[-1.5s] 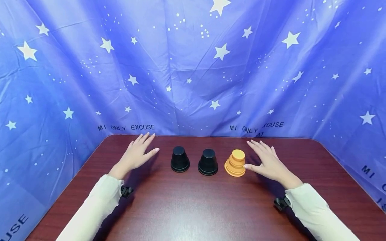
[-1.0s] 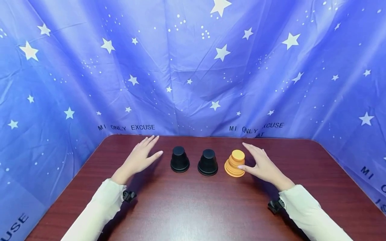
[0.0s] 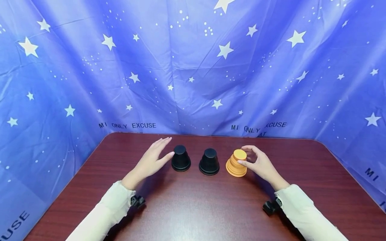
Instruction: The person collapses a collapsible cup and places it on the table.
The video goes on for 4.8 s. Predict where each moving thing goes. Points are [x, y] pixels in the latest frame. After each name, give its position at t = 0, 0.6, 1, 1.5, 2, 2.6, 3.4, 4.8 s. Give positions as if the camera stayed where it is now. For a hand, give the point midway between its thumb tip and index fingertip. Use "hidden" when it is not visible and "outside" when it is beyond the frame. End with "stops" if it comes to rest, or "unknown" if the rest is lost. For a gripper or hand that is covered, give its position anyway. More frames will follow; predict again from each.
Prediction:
orange collapsible cup: [237, 164] [238, 164] [238, 160] [229, 160] [217, 166] [210, 170] [206, 166] [209, 172]
left hand: [175, 146] [182, 149] [188, 151] [194, 154] [202, 160] [205, 164] [201, 160] [208, 165]
right hand: [243, 155] [243, 157] [243, 156] [237, 160] [224, 168] [216, 172] [227, 159] [215, 163]

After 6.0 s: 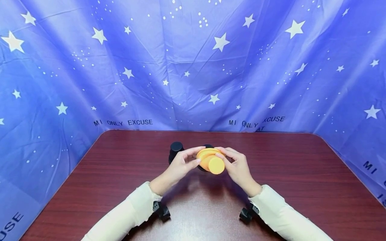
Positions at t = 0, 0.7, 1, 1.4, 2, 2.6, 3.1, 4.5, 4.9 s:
orange collapsible cup: [212, 161] [208, 167] [209, 170] [211, 163] [207, 166] [209, 166] [211, 160] stops
right hand: [219, 153] [214, 158] [211, 162] [218, 155] [214, 158] [216, 158] [219, 153] stops

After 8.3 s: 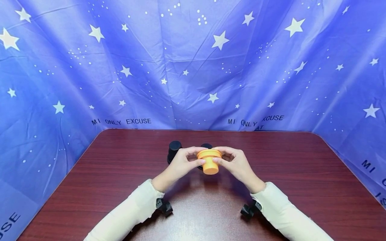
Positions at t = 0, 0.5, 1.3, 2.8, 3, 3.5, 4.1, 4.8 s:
orange collapsible cup: [209, 161] [208, 159] [214, 153] [209, 158] [210, 162] [212, 157] [210, 157] [210, 161]
right hand: [216, 156] [215, 157] [222, 150] [215, 156] [212, 160] [216, 156] [216, 155] [214, 159]

